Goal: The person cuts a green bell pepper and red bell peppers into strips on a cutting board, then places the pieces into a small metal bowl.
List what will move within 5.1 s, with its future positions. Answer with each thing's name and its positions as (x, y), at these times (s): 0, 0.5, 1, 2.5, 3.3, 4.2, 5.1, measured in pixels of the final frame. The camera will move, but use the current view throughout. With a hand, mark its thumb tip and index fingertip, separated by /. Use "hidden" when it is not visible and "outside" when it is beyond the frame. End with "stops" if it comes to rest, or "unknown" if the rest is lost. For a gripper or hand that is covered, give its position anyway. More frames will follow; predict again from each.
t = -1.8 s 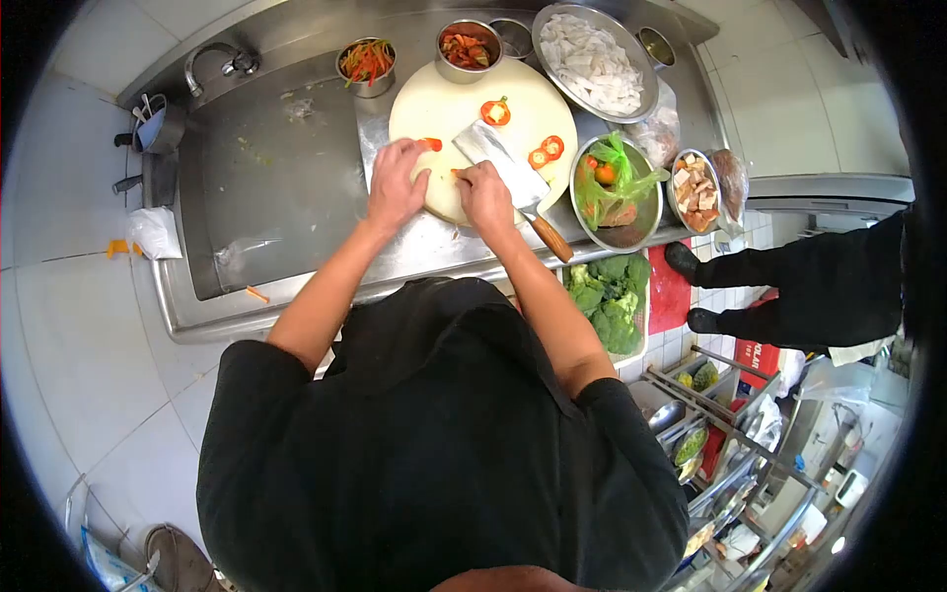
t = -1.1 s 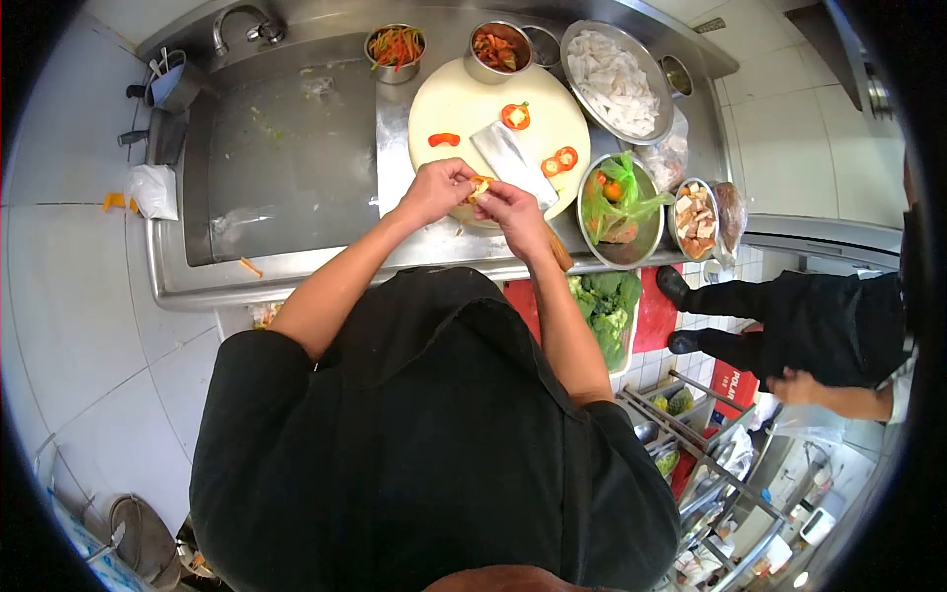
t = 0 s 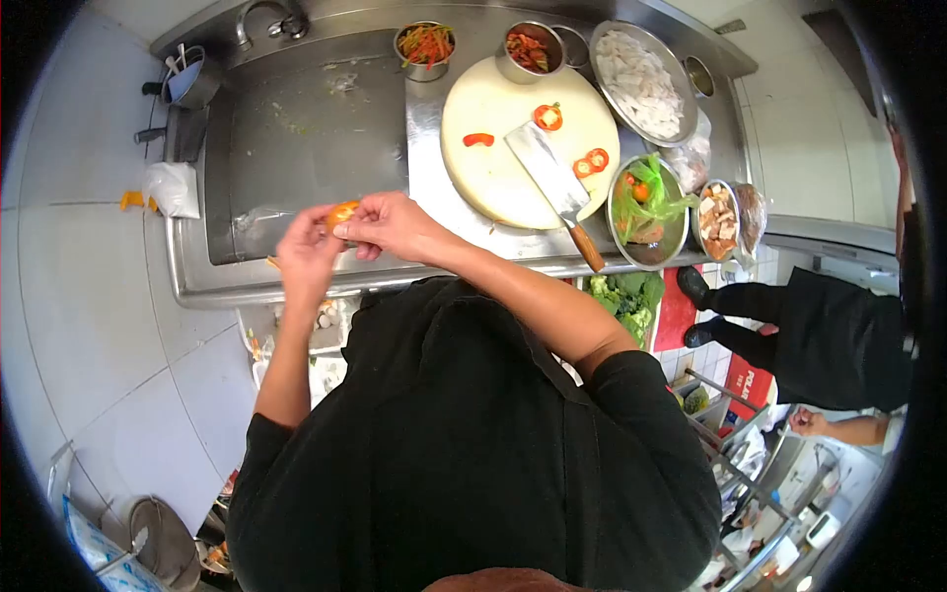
cleaver with wooden handle: (553, 179) (555, 177) (561, 207) (576, 228) (536, 222) (560, 230) (574, 217)
curved red pepper strip: (478, 139) (478, 139) (478, 139) (478, 139) (501, 186) (528, 181) (522, 146)
orange-red pepper wedge: (342, 215) (474, 194) (525, 186) (550, 54) hidden hidden hidden
left hand: (340, 227)/(333, 208) (465, 195)/(464, 188) (511, 201)/(509, 183) (546, 70)/(538, 35) (494, 194)/(495, 186) (514, 198)/(532, 168) (532, 149)/(531, 142)
right hand: (338, 227)/(350, 230) (563, 233)/(568, 218) (578, 260)/(581, 250) (583, 271)/(579, 276) (557, 265)/(562, 266) (570, 268)/(571, 278) (584, 262)/(583, 275)

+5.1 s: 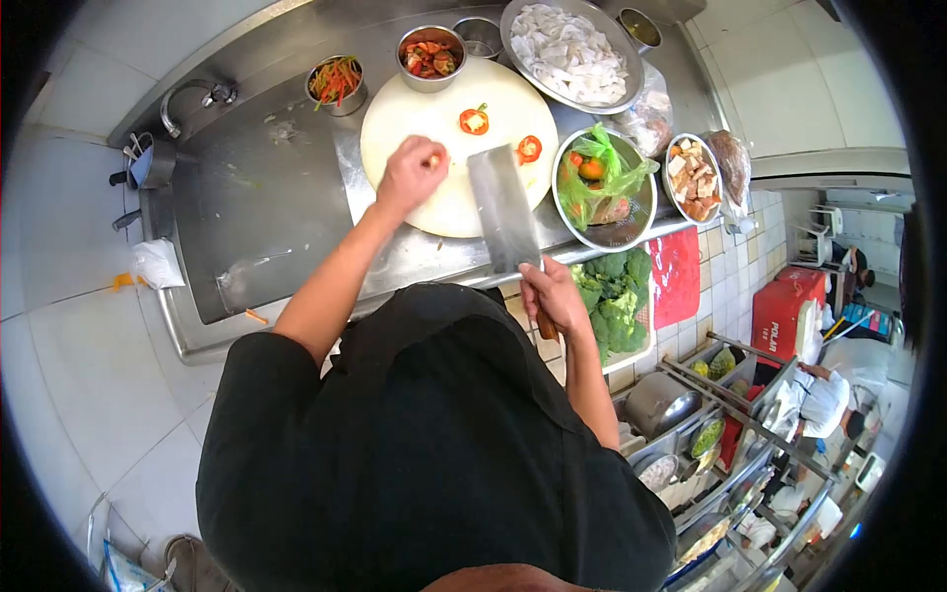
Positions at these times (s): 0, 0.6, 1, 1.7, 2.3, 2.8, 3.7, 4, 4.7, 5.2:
cleaver with wooden handle: (506, 219) (521, 250) (527, 253) (509, 216) (522, 250) (526, 264) (480, 233) (475, 227) (510, 230) (484, 224)
small red pepper ring: (519, 157) (519, 157) (488, 155) (287, 355) hidden hidden hidden hidden hidden hidden
small red pepper cap: (530, 148) (530, 148) (530, 148) (530, 148) (530, 148) (473, 190) (453, 212) (451, 204) (460, 198) (460, 208)
left hand: (444, 160)/(442, 153) (499, 161)/(496, 149) (488, 159)/(488, 160) (290, 347)/(292, 348) (509, 162)/(506, 144) (475, 207)/(471, 180) (450, 219)/(449, 203) (448, 214)/(449, 200) (453, 207)/(463, 186) (459, 215)/(458, 197)
right hand: (521, 266)/(525, 279) (542, 303)/(549, 292) (543, 308)/(550, 298) (523, 269)/(531, 253) (535, 297)/(539, 302) (535, 314)/(535, 322) (503, 280)/(513, 284) (498, 272)/(502, 276) (516, 270)/(523, 277) (496, 268)/(507, 275)

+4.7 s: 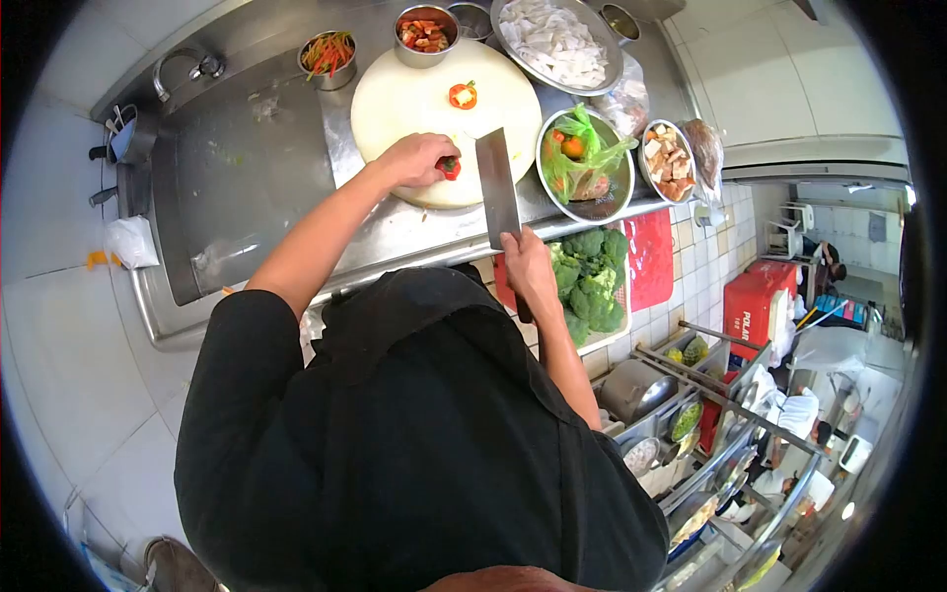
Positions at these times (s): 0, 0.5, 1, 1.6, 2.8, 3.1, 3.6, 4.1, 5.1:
cleaver with wooden handle: (499, 197) (474, 189) (465, 174) (503, 136) stops
left hand: (441, 176)/(451, 156) (448, 182)/(447, 165) (447, 182)/(449, 165) (433, 162)/(437, 149) (387, 180)/(389, 181) (385, 181)/(386, 187) (359, 197)/(367, 186) (301, 92)/(302, 77) (450, 176)/(449, 167)
right hand: (506, 233)/(511, 242) (486, 230)/(496, 239) (477, 212)/(487, 219) (504, 185)/(517, 161) (398, 178)/(398, 184) (386, 184)/(385, 191) (397, 190)/(387, 191) (316, 258)/(305, 209) (451, 173)/(448, 170)

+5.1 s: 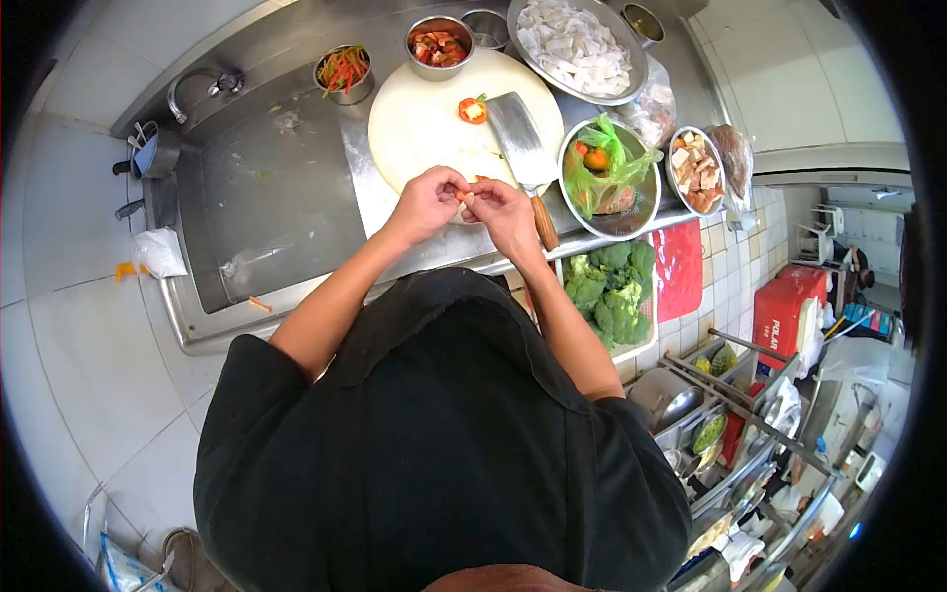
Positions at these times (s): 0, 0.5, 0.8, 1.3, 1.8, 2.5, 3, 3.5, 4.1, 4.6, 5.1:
small red pepper cap: (463, 194) (441, 196) (457, 190) (484, 181) (484, 185) (462, 181) (443, 186) (485, 190) (484, 193) (475, 190) (466, 199)
left hand: (466, 197)/(465, 189) (434, 196)/(437, 194) (366, 182)/(373, 171) (452, 74)/(454, 53) (474, 184)/(482, 172) (460, 171)/(462, 171) (441, 191)/(444, 185) (417, 75)/(426, 70) (484, 201)/(481, 188) (470, 195)/(477, 187) (461, 197)/(465, 195)
right hand: (466, 195)/(464, 191) (440, 205)/(441, 199) (458, 182)/(456, 178) (447, 202)/(447, 195) (491, 187)/(493, 179) (464, 179)/(465, 178) (448, 187)/(442, 187) (498, 187)/(488, 182) (492, 198)/(491, 197) (482, 192)/(476, 189) (469, 206)/(464, 199)

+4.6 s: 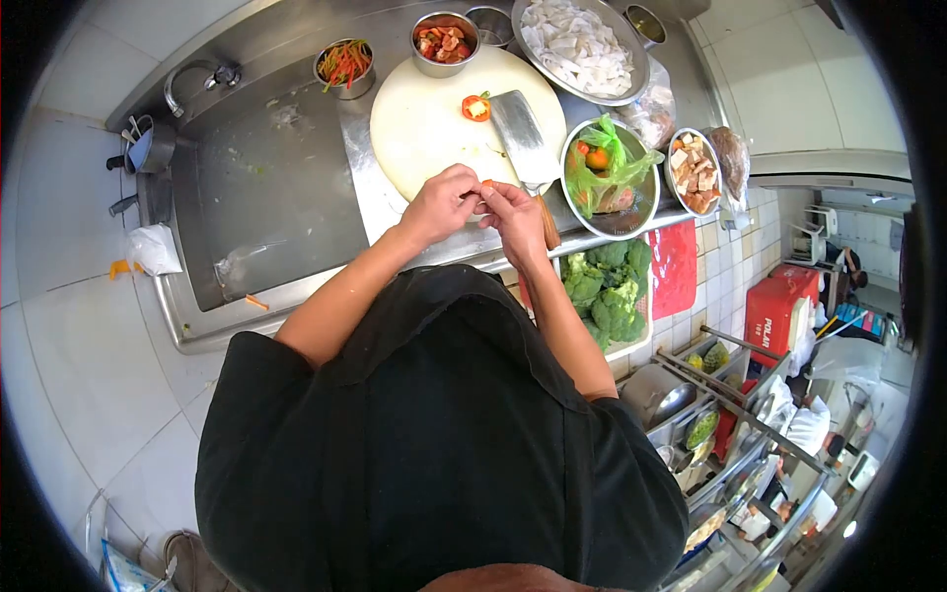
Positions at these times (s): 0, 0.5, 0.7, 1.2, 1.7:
small red pepper cap: (481, 189) (471, 198) (430, 188) (273, 87) hidden
left hand: (475, 194)/(482, 185) (465, 196)/(468, 194) (425, 180)/(433, 176) (265, 83)/(271, 70) (471, 54)/(468, 45)
right hand: (487, 190)/(480, 188) (473, 204)/(467, 197) (478, 185)/(469, 178) (312, 267)/(314, 219) (533, 205)/(548, 190)

